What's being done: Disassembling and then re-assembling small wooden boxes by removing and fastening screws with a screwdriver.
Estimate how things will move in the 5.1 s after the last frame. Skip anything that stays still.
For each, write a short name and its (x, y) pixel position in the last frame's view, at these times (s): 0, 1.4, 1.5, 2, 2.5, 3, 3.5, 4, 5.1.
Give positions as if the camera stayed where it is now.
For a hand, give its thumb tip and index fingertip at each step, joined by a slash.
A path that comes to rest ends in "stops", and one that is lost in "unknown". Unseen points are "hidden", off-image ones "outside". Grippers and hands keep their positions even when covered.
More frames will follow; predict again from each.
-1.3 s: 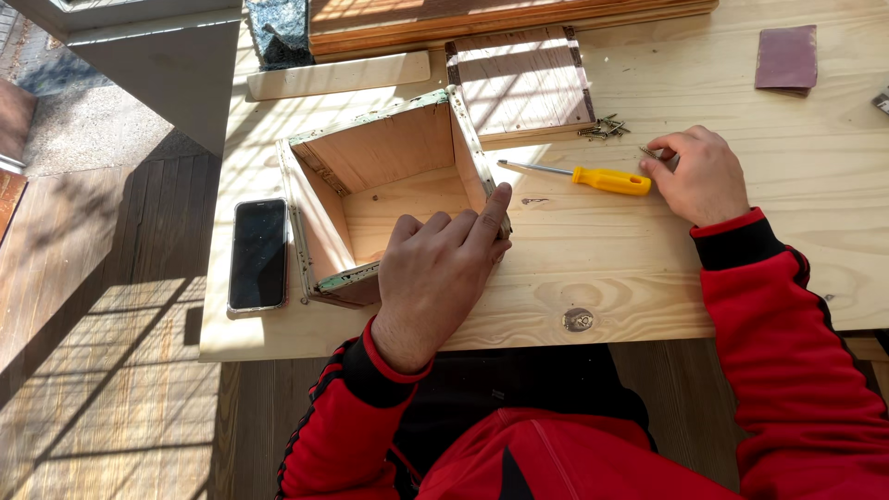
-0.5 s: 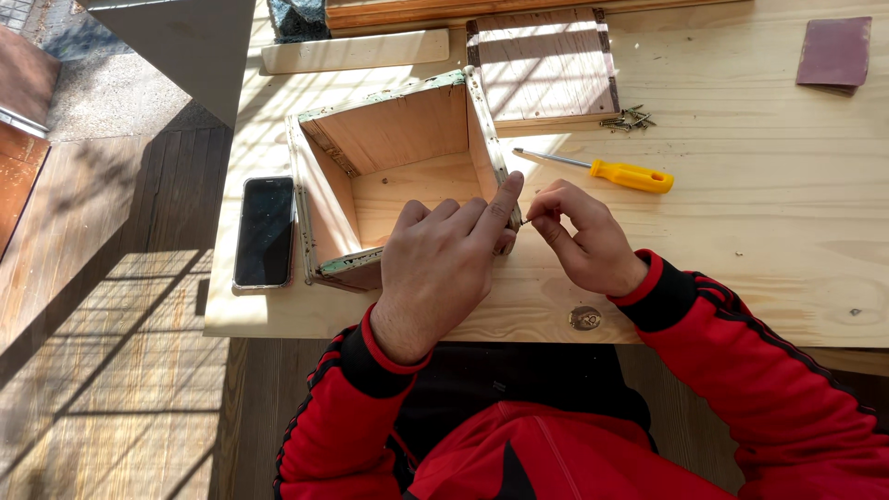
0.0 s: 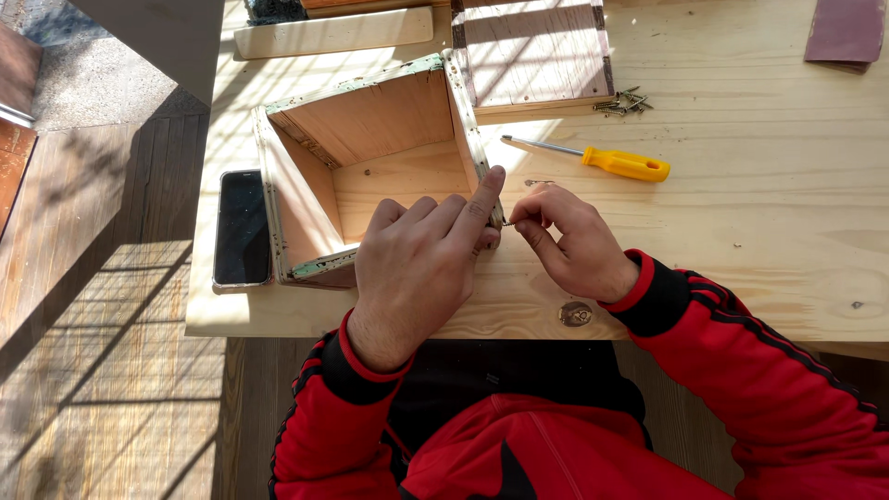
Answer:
open plywood box: (378, 171) (374, 175) (379, 172) (379, 173) (378, 171) (349, 202) (385, 173) (369, 146) (360, 149)
small metal screw: (508, 224) (513, 229) (515, 228) (513, 229) (511, 226) (503, 237) (512, 160) (515, 128) (507, 126)
left hand: (488, 217)/(497, 168) (480, 220)/(496, 173) (473, 222)/(496, 173) (472, 226)/(494, 173) (476, 221)/(488, 165) (468, 206)/(473, 152) (487, 60)/(509, 74) (506, 227)/(492, 146) (435, 206)/(440, 180)
right hand: (520, 219)/(517, 225) (497, 248)/(506, 230) (498, 247)/(524, 238) (496, 246)/(517, 239) (491, 243)/(511, 235) (479, 279)/(501, 258) (482, 222)/(520, 218) (517, 160)/(518, 138) (503, 148)/(504, 120)

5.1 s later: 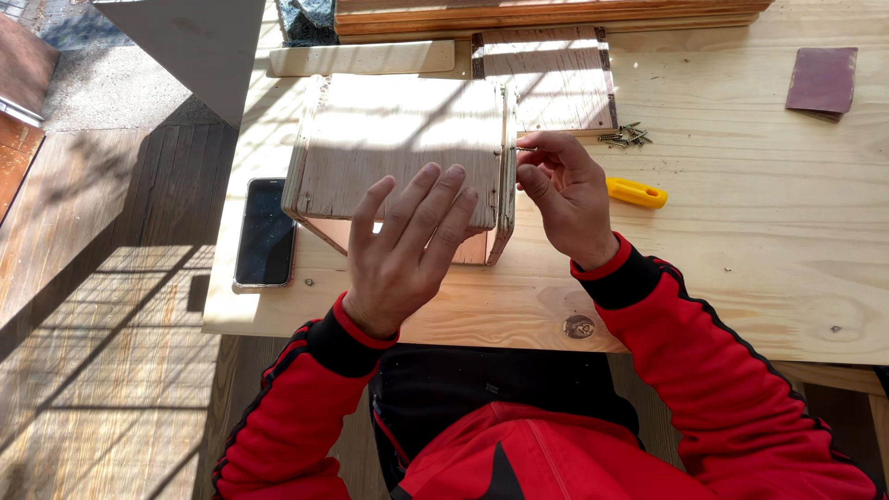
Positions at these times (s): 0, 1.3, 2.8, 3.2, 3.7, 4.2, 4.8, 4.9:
yellow-handled screwdriver: (621, 190) (621, 190) (621, 190) (621, 190) (621, 190) (621, 190) (621, 190) (585, 190)
left hand: (465, 213)/(471, 191) (510, 199)/(487, 163) (493, 208)/(509, 184) (464, 186)/(483, 163) (484, 199)/(500, 181) (512, 194)/(510, 169) (530, 204)/(500, 244) (525, 205)/(497, 244)
right hand: (521, 168)/(523, 143) (529, 146)/(512, 164) (528, 147)/(511, 174) (515, 177)/(517, 164) (514, 184)/(510, 163) (515, 183)/(510, 174) (580, 211)/(600, 159) (604, 210)/(611, 180)

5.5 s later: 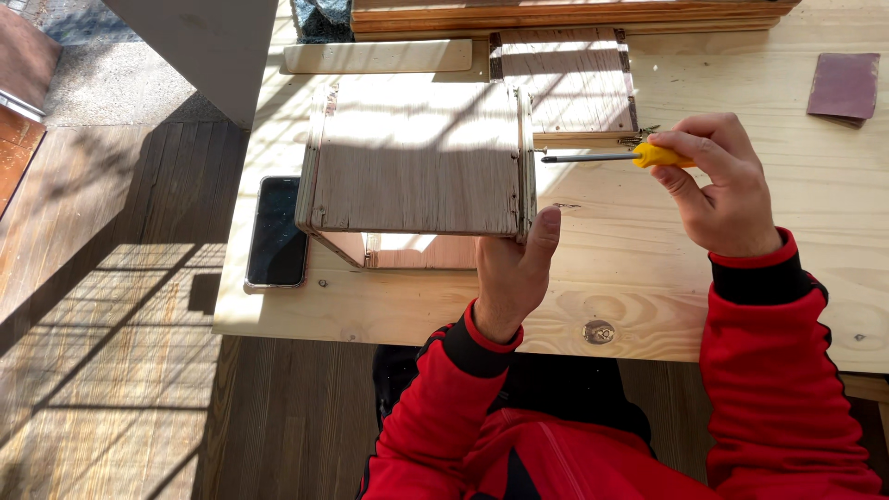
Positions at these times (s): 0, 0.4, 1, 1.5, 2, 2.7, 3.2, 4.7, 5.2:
yellow-handled screwdriver: (645, 154) (651, 149) (674, 147) (676, 146) (674, 144) (673, 147) (668, 147) stops
right hand: (657, 162)/(654, 139) (663, 158)/(664, 130) (734, 152)/(785, 127) (774, 129)/(782, 123) (776, 135)/(771, 119) (788, 134)/(761, 125) (756, 147)/(768, 113) (741, 146)/(771, 116) (751, 149)/(757, 125)

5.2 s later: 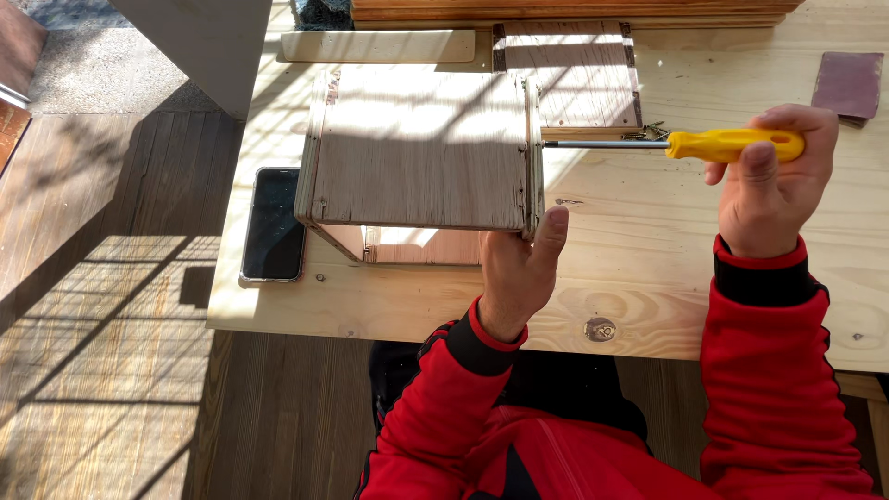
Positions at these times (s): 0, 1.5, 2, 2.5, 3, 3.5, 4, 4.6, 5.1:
yellow-handled screwdriver: (679, 144) (677, 148) (673, 147) (678, 145) (668, 142) (659, 143) (655, 145) (696, 140) (650, 154)
right hand: (764, 147)/(768, 123) (749, 156)/(800, 118) (742, 151)/(768, 129) (766, 152)/(783, 131) (758, 152)/(772, 126) (733, 166)/(766, 128) (743, 137)/(741, 143) (784, 115)/(772, 146) (648, 182)/(651, 162)

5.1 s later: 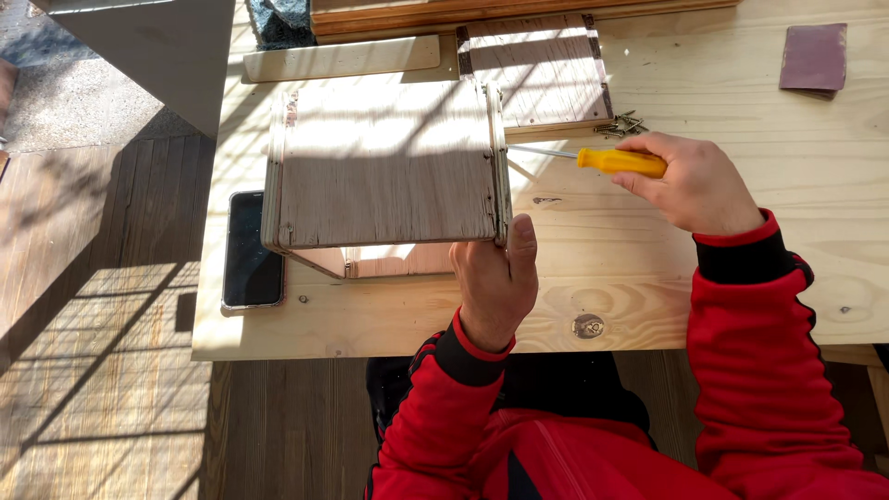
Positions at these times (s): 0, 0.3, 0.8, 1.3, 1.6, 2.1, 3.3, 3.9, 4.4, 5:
yellow-handled screwdriver: (590, 158) (590, 175) (587, 181) (587, 181) (587, 181) (587, 181) (587, 181) (587, 181) (586, 177) (632, 179)
small metal screw: hidden hidden hidden (622, 133) (578, 153) (527, 215) (527, 219) (523, 219) (531, 220) (531, 220)
left hand: (521, 220)/(500, 263) (525, 221)/(503, 264) (524, 229)/(512, 248) (521, 228)/(511, 241) (518, 215)/(508, 224) (515, 217)/(505, 204) (517, 226)/(508, 214) (519, 222)/(510, 209) (521, 222)/(520, 215) (522, 221)/(515, 225)
right hand: (617, 175)/(619, 154) (604, 205)/(615, 184) (619, 139)/(625, 131) (631, 138)/(637, 136) (595, 153)/(592, 149) (542, 211)/(539, 211) (543, 226)/(522, 215) (537, 211)/(531, 234) (600, 204)/(611, 176) (650, 185)/(647, 155)

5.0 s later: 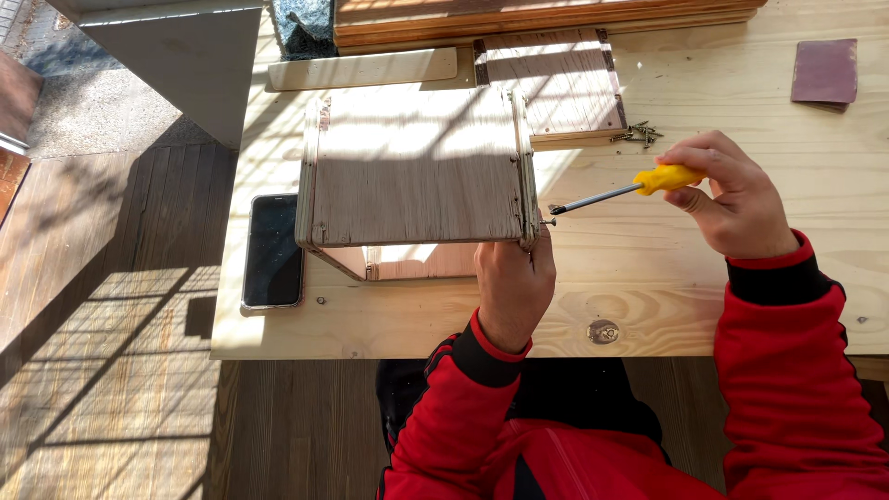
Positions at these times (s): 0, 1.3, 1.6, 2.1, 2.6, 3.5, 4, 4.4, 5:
yellow-handled screwdriver: (649, 182) (681, 191) (685, 204) (680, 200) (680, 203) (689, 211) (687, 216) stops
right hand: (664, 190)/(661, 160) (734, 191)/(781, 153) (791, 194)/(762, 173) (761, 195)/(791, 159) (808, 181)/(748, 172) (794, 208)/(810, 179) (816, 224)/(772, 193) (793, 217)/(786, 163) (796, 212)/(769, 188)

